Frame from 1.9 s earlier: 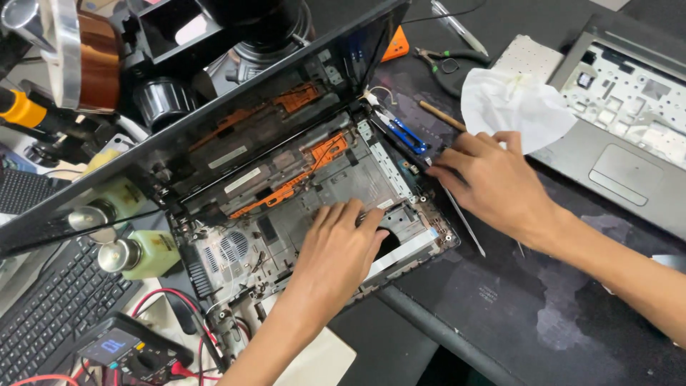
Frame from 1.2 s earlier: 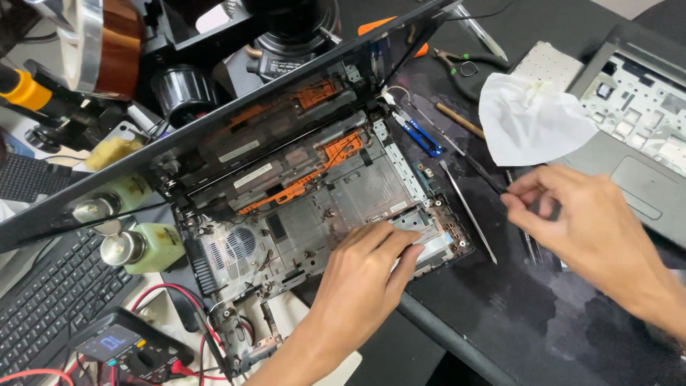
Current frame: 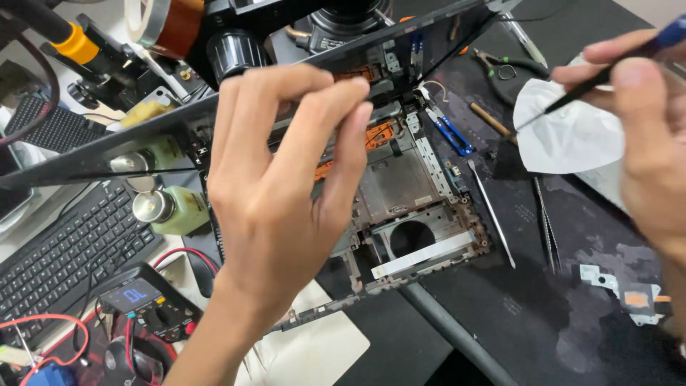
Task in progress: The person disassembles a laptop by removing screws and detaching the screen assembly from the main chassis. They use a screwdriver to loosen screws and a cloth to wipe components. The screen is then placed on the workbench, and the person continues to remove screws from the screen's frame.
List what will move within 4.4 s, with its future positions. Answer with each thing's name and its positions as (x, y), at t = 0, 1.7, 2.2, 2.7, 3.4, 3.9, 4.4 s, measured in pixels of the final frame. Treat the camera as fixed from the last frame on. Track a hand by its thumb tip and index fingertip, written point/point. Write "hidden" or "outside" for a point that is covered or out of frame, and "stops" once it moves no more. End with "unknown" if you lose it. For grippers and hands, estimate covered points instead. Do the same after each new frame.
blue and black screwdriver: hidden (502, 266) (505, 86) (446, 48) (444, 51) (442, 66) (437, 62)
black Acer laptop screen assembly: (214, 134) hidden (210, 82) (213, 80) (215, 82) (213, 85) (210, 81)
laptop bottom chassis: (354, 214) (337, 218) (339, 212) stops

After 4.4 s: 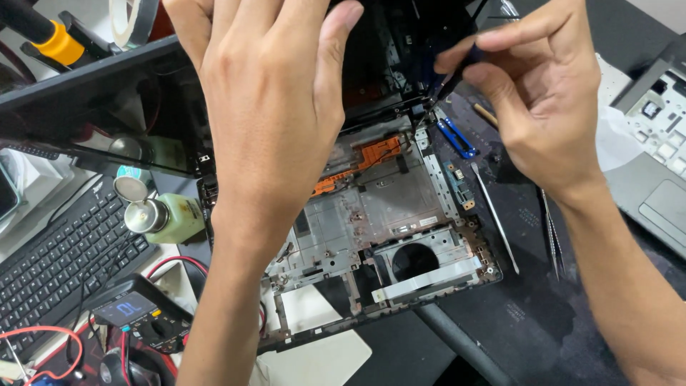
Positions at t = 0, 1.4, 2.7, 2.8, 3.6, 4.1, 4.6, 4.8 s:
blue and black screwdriver: (456, 75) (462, 72) (471, 50) (484, 41) (638, 19) (538, 49) (469, 61) (472, 59)
black Acer laptop screen assembly: (209, 91) (245, 89) (259, 74) (259, 74) (259, 74) (259, 74) (209, 97) (207, 104)
left hand: (334, 35)/(331, 3) (393, 75)/(419, 35) (402, 145)/(398, 136) (409, 148)/(402, 138) (484, 165)/(479, 154) (444, 69)/(436, 61) (323, 61)/outside (327, 51)/(299, 2)
right hand: (468, 71)/(502, 51) (448, 87)/(498, 48) (477, 58)/(524, 11) (488, 50)/outside outside (561, 24)/outside (478, 63)/(524, 31) (482, 66)/(528, 30)

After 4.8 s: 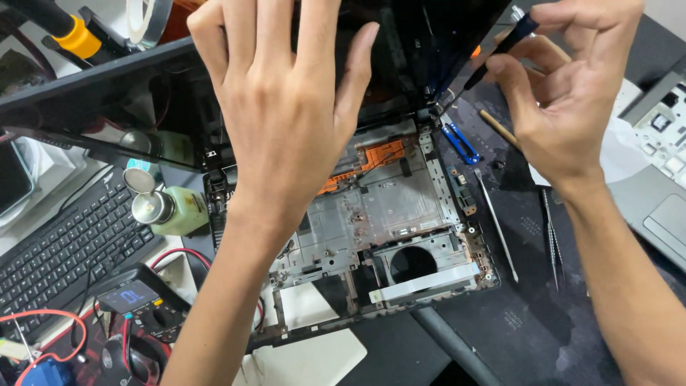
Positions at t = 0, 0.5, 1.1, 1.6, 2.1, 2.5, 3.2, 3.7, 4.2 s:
blue and black screwdriver: (493, 59) (483, 76) (506, 61) (504, 54) (497, 61) (481, 79) (479, 81) (486, 74) (460, 81)
black Acer laptop screen assembly: (225, 91) (235, 86) (229, 87) (230, 83) (226, 85) (260, 90) (265, 85) (267, 84) (260, 89)
left hand: (352, 43)/outside (358, 42)/outside (353, 42)/outside (356, 39)/outside (357, 44)/outside (417, 66)/outside (435, 64)/outside (447, 59)/(459, 34) (439, 61)/(441, 41)
right hand: (502, 67)/(554, 32) (471, 92)/(520, 60) (514, 62)/(569, 24) (515, 57)/(564, 30) (497, 65)/(550, 40) (483, 66)/(528, 49) (469, 82)/(511, 59) (471, 85)/(514, 55) (465, 87)/(499, 51)

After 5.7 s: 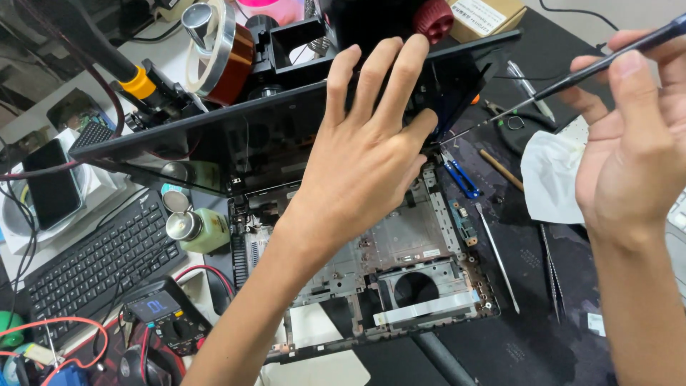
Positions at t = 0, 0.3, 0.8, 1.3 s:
blue and black screwdriver: (579, 75) (573, 72) (516, 101) (511, 110)
black Acer laptop screen assembly: (295, 129) (294, 131) (305, 143) (327, 136)
left hand: (420, 156)/(418, 126) (431, 159)/(424, 132) (430, 157)/(410, 133) (477, 212)/(486, 197)
right hand: (624, 77)/(624, 62) (630, 73)/(620, 72) (471, 110)/(475, 83) (466, 112)/(473, 100)

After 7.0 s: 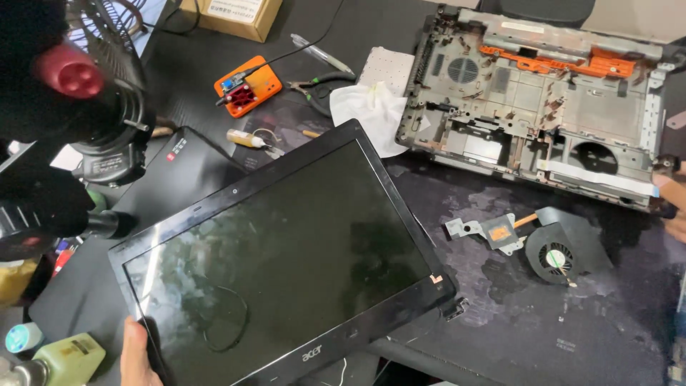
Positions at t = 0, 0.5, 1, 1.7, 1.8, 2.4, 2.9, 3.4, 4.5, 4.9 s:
blue and black screwdriver: hidden hidden (513, 201) (458, 215) (453, 215) (437, 224) stops
black Acer laptop screen assembly: hidden (277, 275) (233, 297) (229, 289) (225, 285) (243, 316) (180, 299) (177, 354) outside outside
flat metal pry tool: (424, 233) (424, 233) (424, 233) (424, 233) (424, 233) (424, 233) (424, 233) (424, 233) (379, 228) (402, 251)

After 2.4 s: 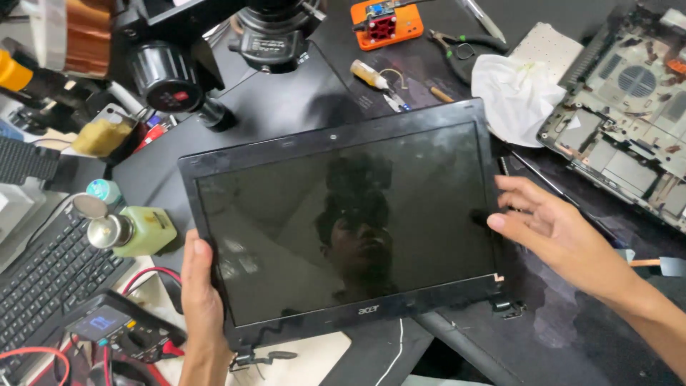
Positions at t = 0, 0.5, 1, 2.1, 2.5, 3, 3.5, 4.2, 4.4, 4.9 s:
black Acer laptop screen assembly: (348, 223) (313, 184) (304, 231) (314, 237) (312, 238) (314, 240) (336, 245) (339, 241) (336, 241) (349, 256)
flat metal pry tool: (433, 255) (433, 255) (433, 255) (485, 195) (519, 226) hidden outside hidden hidden hidden
left hand: (200, 241)/(221, 233) (126, 298)/(109, 255) (142, 326)/(103, 297) (442, 177)/(471, 115) (440, 179)/(469, 120) (440, 180)/(471, 130) (446, 190)/(480, 145) (448, 186)/(484, 142) (443, 185)/(483, 142) (462, 208)/(495, 172)
right hand: (498, 223)/(487, 187) (532, 160)/(522, 146) (455, 183)/(460, 150) (478, 225)/(478, 184) (488, 223)/(464, 214) outside/(669, 55) (639, 108)/(628, 97) (598, 148)/(667, 123) (599, 149)/(671, 124) (620, 162)/(679, 135)

